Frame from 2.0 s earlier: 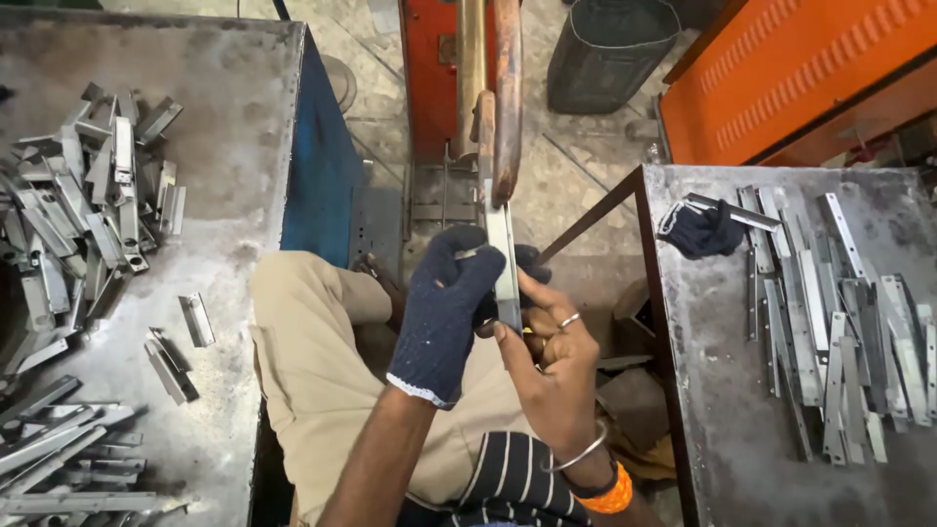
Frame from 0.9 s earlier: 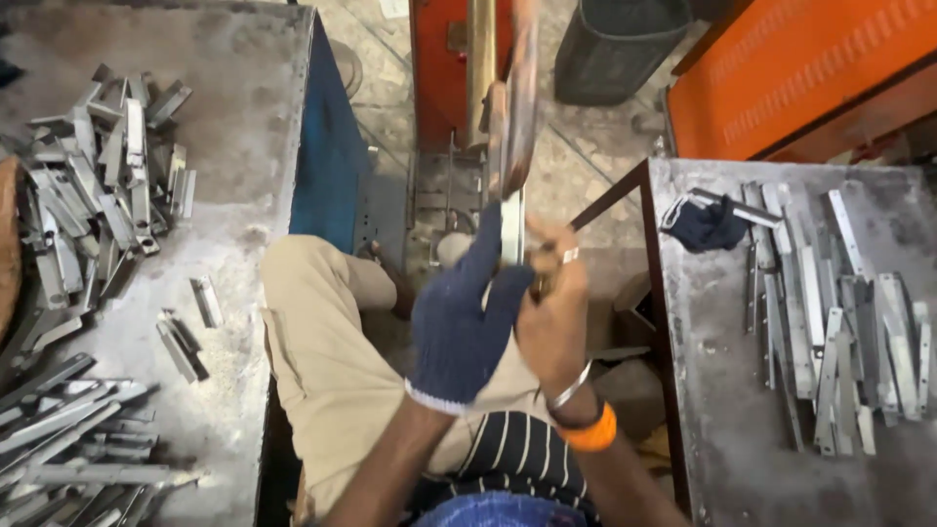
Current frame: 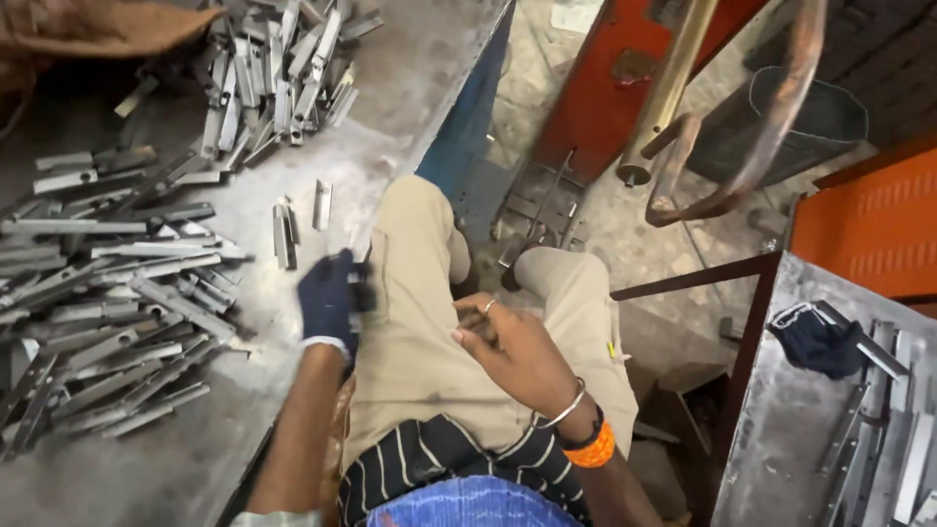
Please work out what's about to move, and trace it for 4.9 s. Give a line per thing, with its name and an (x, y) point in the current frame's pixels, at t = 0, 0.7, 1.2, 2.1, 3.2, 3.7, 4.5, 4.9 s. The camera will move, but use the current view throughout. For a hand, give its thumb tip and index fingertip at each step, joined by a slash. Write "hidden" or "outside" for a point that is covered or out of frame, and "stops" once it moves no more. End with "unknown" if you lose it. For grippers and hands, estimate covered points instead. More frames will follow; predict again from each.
short metal bracket: (322, 205) (330, 200) (557, 264) (632, 352) (578, 273) (605, 311) (585, 286) (600, 275)
long perforated metal channel: hidden hidden hidden (870, 394) (619, 287) (616, 353) (589, 286) (603, 274)
left hand: (347, 256)/(354, 257) (324, 211)/(314, 215) (532, 269)/(522, 270) (640, 334)/(647, 333) (581, 279)/(586, 254) (596, 302)/(627, 297) (580, 276)/(600, 283) (602, 271)/(624, 266)
right hand: (455, 335)/(459, 308) (487, 338)/(488, 315) (577, 276)/(578, 259) (862, 395)/(873, 403) (627, 309)/(625, 289) (612, 326)/(603, 307) (586, 334)/(605, 287) (597, 328)/(610, 295)

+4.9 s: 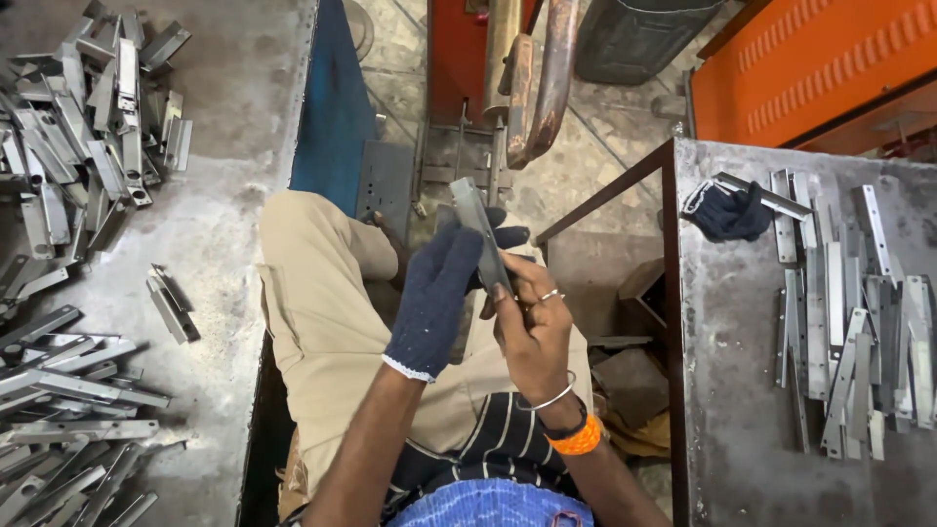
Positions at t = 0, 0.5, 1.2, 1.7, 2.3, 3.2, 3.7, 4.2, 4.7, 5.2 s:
short metal bracket: (477, 240) (492, 237) (501, 237) (501, 237) (492, 238) (515, 232) (532, 214) (546, 207) (534, 148) (542, 163)
long perforated metal channel: (480, 239) (495, 237) (504, 237) (504, 237) (495, 238) (518, 232) (535, 215) (549, 208) (534, 135) (543, 155)
left hand: (471, 238)/(496, 223) (487, 244)/(505, 233) (492, 242)/(511, 225) (494, 242)/(515, 232) (482, 235)/(504, 234) (508, 233)/(537, 218) (523, 198)/(530, 175) (532, 181)/(532, 166) (528, 205)/(513, 148) (556, 229)/(527, 154)
right hand: (495, 293)/(497, 255) (507, 290)/(513, 255) (512, 291)/(519, 254) (514, 290)/(522, 256) (508, 291)/(510, 251) (527, 289)/(532, 258) (540, 265)/(546, 230) (547, 266)/(563, 209) (525, 213)/(549, 140) (531, 228)/(553, 167)

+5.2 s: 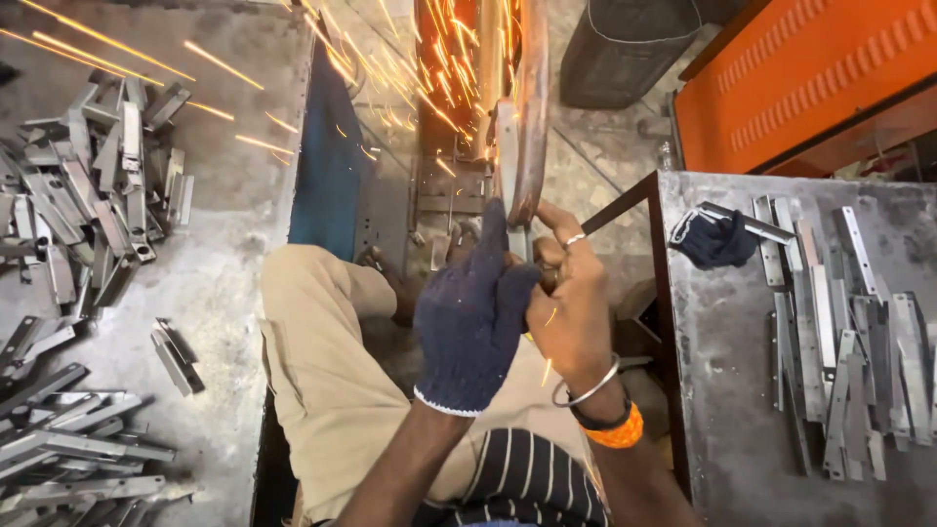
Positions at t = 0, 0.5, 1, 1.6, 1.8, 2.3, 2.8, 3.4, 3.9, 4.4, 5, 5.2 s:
short metal bracket: (512, 205) (471, 228) (243, 354) hidden hidden hidden hidden hidden hidden hidden hidden hidden
long perforated metal channel: (512, 198) (471, 220) (237, 349) hidden hidden hidden hidden hidden hidden hidden hidden hidden
short metal bracket: (173, 362) (173, 362) (173, 362) (173, 362) (165, 355) (272, 290) (502, 301) (548, 305) (548, 314) (554, 319) (548, 315) (542, 310)
left hand: (528, 269)/(495, 200) (449, 280)/(443, 238) (228, 341)/(255, 338) (198, 369)/(172, 368) (204, 366)/(178, 377) (273, 320)/(258, 322) (504, 313)/(481, 260) (544, 287)/(546, 281) (542, 296)/(548, 294) (543, 302)/(552, 297) (536, 296)/(547, 289) (530, 291)/(541, 284)
right hand: (508, 265)/(524, 206) (480, 305)/(496, 247) (334, 365)/(333, 329) (337, 381)/(333, 351) (341, 384)/(336, 353) (354, 331)/(356, 304) (520, 300)/(514, 276) (721, 305)/(748, 298) (760, 291)/(828, 283) (688, 309)/(744, 302) (745, 326)/(758, 324) (739, 328)/(754, 331)

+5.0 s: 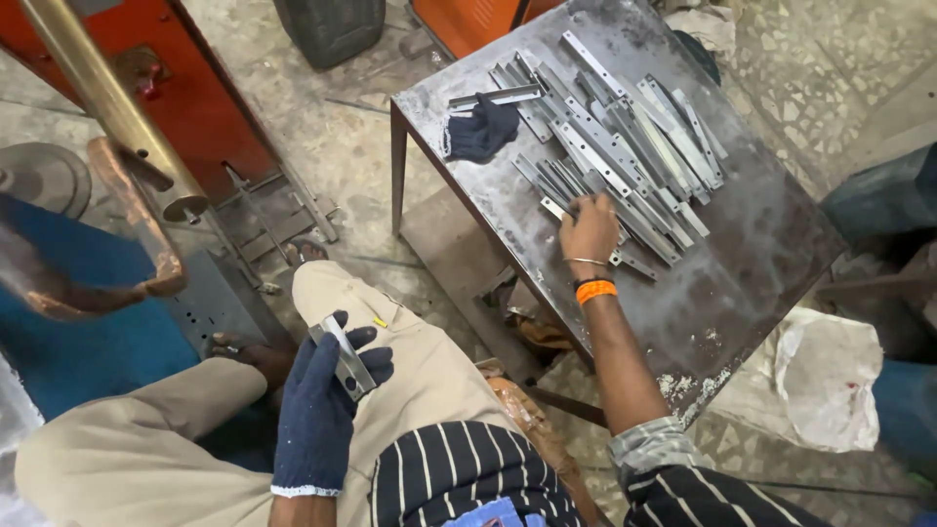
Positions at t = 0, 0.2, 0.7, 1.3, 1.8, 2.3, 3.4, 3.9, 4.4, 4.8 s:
short metal bracket: (344, 357) (335, 356) (332, 353) (342, 346) (245, 370) (219, 384) (239, 372) (228, 377) stops
long perforated metal channel: hidden hidden (581, 221) (578, 207) (312, 312) (226, 375) (247, 364) (235, 370) stops
long perforated metal channel: (580, 231) (565, 235) (551, 226) stops
left hand: (327, 341)/(344, 319) (317, 340)/(335, 318) (316, 337)/(332, 313) (314, 337)/(333, 314) (217, 370)/(225, 336) (202, 382)/(224, 345) (240, 379)/(268, 355) (212, 380)/(250, 365) (216, 387)/(254, 351) (218, 384)/(253, 345)
right hand: (562, 213)/(571, 204) (558, 219)/(572, 213) (574, 224)/(579, 225) (585, 223)/(594, 226) (342, 352)/(320, 300) (291, 419)/(248, 371) (291, 401)/(273, 367) (291, 412)/(261, 365) (294, 408)/(262, 368) (295, 406)/(265, 368)

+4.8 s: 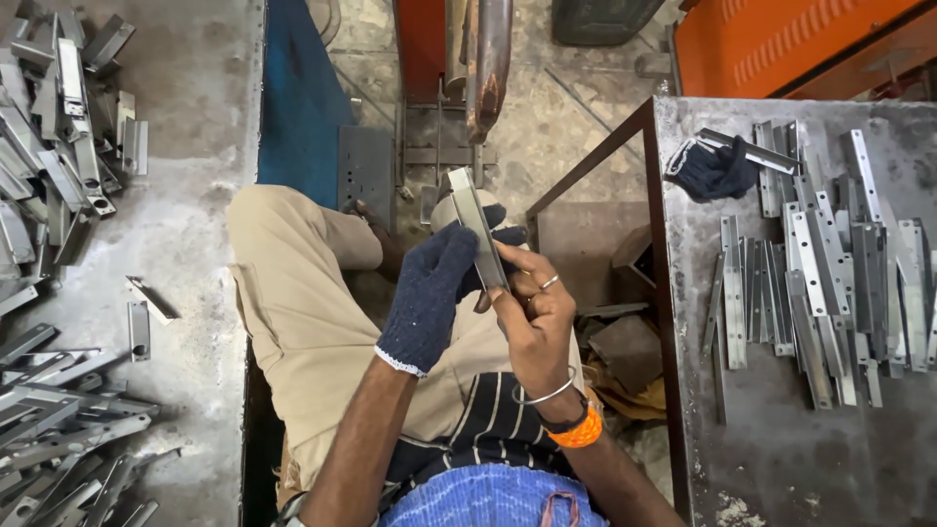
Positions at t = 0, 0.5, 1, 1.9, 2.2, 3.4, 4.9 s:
short metal bracket: (477, 234) (485, 229) (502, 195) (492, 142) (491, 122) (331, 281) hidden
long perforated metal channel: (480, 233) (488, 229) (503, 195) (491, 130) (492, 111) (348, 278) (127, 379)
short metal bracket: (152, 299) (152, 299) (152, 299) (152, 299) (152, 299) (152, 299) (385, 249)
left hand: (470, 234)/(496, 223) (477, 235)/(499, 231) (488, 191)/(514, 201) (472, 184)/(465, 139) (499, 194)/(459, 106) (290, 238)/(318, 240) (355, 260)/(362, 265)
right hand: (497, 290)/(497, 246) (499, 282)/(504, 245) (511, 247)/(519, 210) (490, 204)/(513, 127) (484, 189)/(504, 123) (359, 288)/(362, 276) (396, 257)/(405, 213)

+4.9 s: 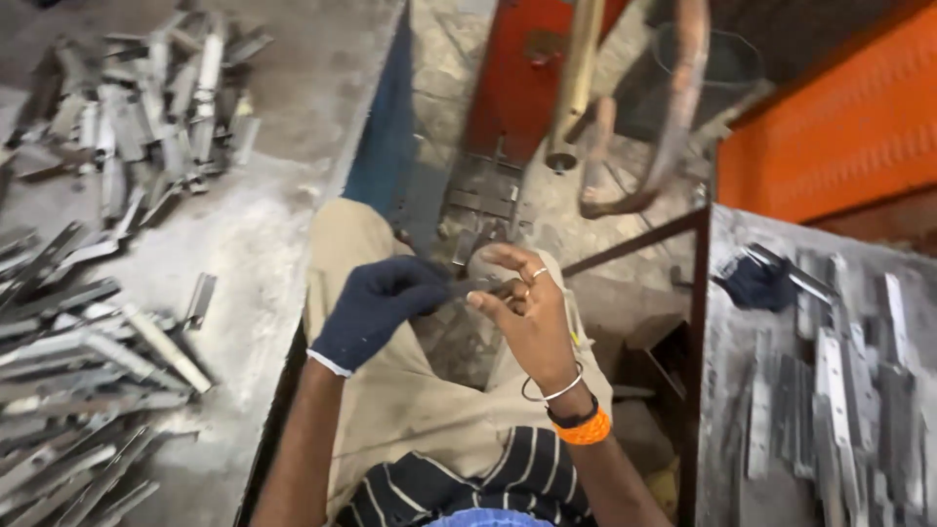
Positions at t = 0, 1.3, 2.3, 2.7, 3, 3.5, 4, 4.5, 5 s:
short metal bracket: (466, 287) (553, 308) (528, 300) (509, 293) (503, 291) (538, 286) (544, 289) (514, 280) (519, 281)
long perforated metal channel: hidden (752, 403) (634, 293) (538, 278) (508, 284) (541, 284) (548, 286) (519, 279) (523, 280)
left hand: (433, 290)/(437, 295) (559, 290)/(575, 290) (525, 284)/(542, 278) (500, 287)/(518, 283) (498, 281)/(516, 293) (543, 288)/(557, 274) (547, 295)/(556, 284) (514, 270)/(532, 273) (518, 273)/(540, 270)
right hand: (476, 297)/(493, 258) (758, 384)/(762, 387) (630, 321)/(659, 298) (556, 313)/(555, 301) (525, 325)/(525, 302) (540, 339)/(551, 307) (545, 340)/(560, 309) (523, 342)/(530, 287) (524, 334)/(536, 294)

